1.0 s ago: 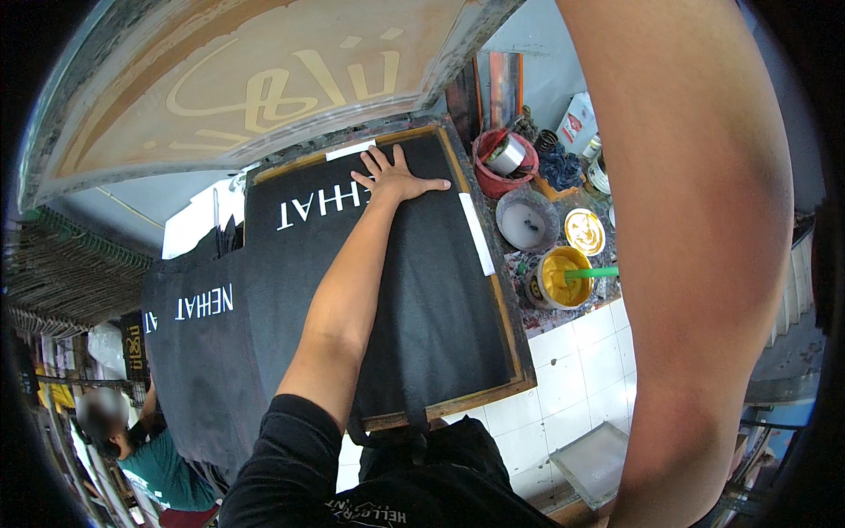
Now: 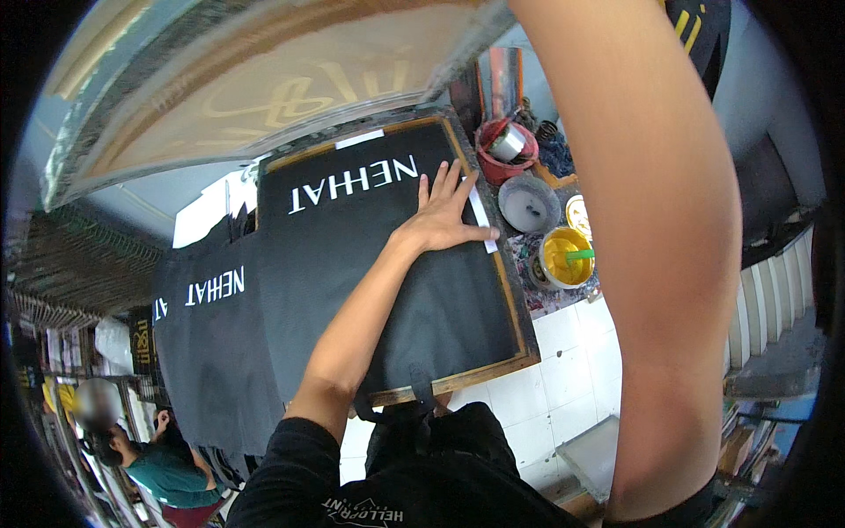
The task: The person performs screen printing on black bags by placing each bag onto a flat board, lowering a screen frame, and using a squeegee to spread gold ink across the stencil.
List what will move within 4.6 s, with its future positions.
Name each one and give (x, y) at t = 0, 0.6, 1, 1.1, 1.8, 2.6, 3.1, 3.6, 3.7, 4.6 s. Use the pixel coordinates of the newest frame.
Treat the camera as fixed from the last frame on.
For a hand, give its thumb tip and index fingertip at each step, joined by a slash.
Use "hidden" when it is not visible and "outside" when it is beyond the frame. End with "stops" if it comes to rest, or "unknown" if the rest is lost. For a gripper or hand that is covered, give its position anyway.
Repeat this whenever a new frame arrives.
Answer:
wooden squeegee: hidden (378, 335) (382, 362) (380, 368) (341, 186) (387, 371) stops
white tub of gold ink: (564, 259) (564, 259) (564, 259) (564, 259) (564, 259) (564, 259) (559, 261) (574, 262) (565, 271) (343, 315)
green spatula: (580, 255) (580, 255) (580, 255) (580, 255) (580, 255) (580, 255) (580, 255) (619, 227) (613, 214) (298, 299)
left hand: (491, 237)/(469, 171) (354, 398)/(370, 394) (361, 402)/(377, 393) (362, 407)/(378, 395) (354, 410)/(382, 396) (379, 431)/(399, 430) (481, 370)/(493, 364) (552, 315)/(532, 249) (561, 327)/(533, 229) (341, 377)/(328, 268)

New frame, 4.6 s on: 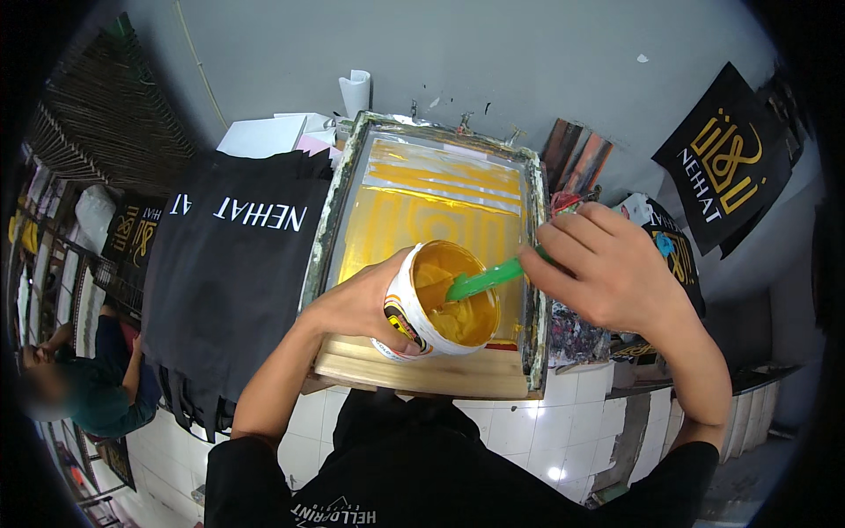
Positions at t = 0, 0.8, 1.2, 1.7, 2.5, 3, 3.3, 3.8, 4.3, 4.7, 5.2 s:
white tub of gold ink: (438, 301) (405, 249) (423, 220) (401, 214) (409, 238) (390, 219) (376, 217) (318, 223) (413, 242) (600, 296) (589, 328)
green spatula: (488, 277) (446, 258) (500, 217) (528, 204) (464, 240) (471, 237) (503, 204) (387, 198) (535, 224) (683, 287) (632, 334)
left hand: (418, 356)/(442, 255) (391, 300)/(385, 209) (423, 272)/(405, 191) (398, 267)/(371, 187) (400, 284)/(380, 203) (393, 265)/(364, 195) (383, 269)/(350, 195) (345, 280)/(286, 212) (405, 290)/(381, 217) (572, 345)/(551, 267) (499, 399)/(511, 335)
right hand: (558, 279)/(535, 252) (495, 268)/(502, 281) (536, 234)/(530, 248) (542, 235)/(543, 231) (489, 286)/(476, 273) (513, 279)/(488, 276) (539, 250)/(521, 245) (392, 251)/(396, 248) (548, 293)/(537, 274) (616, 319)/(623, 284) (552, 341)/(576, 329)

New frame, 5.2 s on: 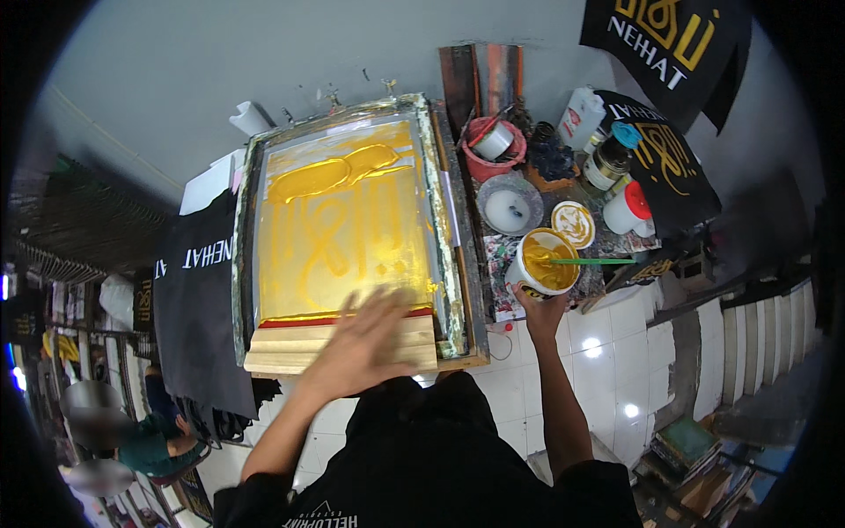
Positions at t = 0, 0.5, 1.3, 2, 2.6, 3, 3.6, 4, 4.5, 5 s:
wooden squeegee: (337, 346) (349, 340) (325, 164) (325, 216) (328, 338) (320, 334) (202, 38) hidden hidden hidden
screen printing frame: (343, 231) (343, 231) (343, 231) (343, 231) (343, 231) (329, 242) (271, 77) (302, 49) (329, 38) (323, 46)
green spatula: (584, 261) (547, 271) stops
black NEHHAT tote bag: hidden hidden hidden hidden hidden hidden (342, 249) (312, 258) (253, 287) (151, 331)
black NEHHAT tote bag: (207, 304) (207, 304) (207, 304) (207, 304) (207, 304) (207, 304) (207, 304) (207, 304) (207, 304) (235, 310)
left hand: (415, 373)/(407, 301) (294, 370)/(292, 341) (275, 183)/(272, 171) (272, 233)/(268, 221) (267, 346)/(266, 330) (275, 371)/(205, 319) (253, 279)/(247, 282) (239, 280)/(234, 281) (178, 293)/(182, 297) (281, 326)/(270, 284)
right hand: (515, 288)/(545, 266) (528, 314)/(540, 297) (373, 162)/(385, 144) (359, 223)/(393, 201) (392, 339)/(399, 323) (390, 337)/(381, 323) (225, 18)/outside outside outside outside

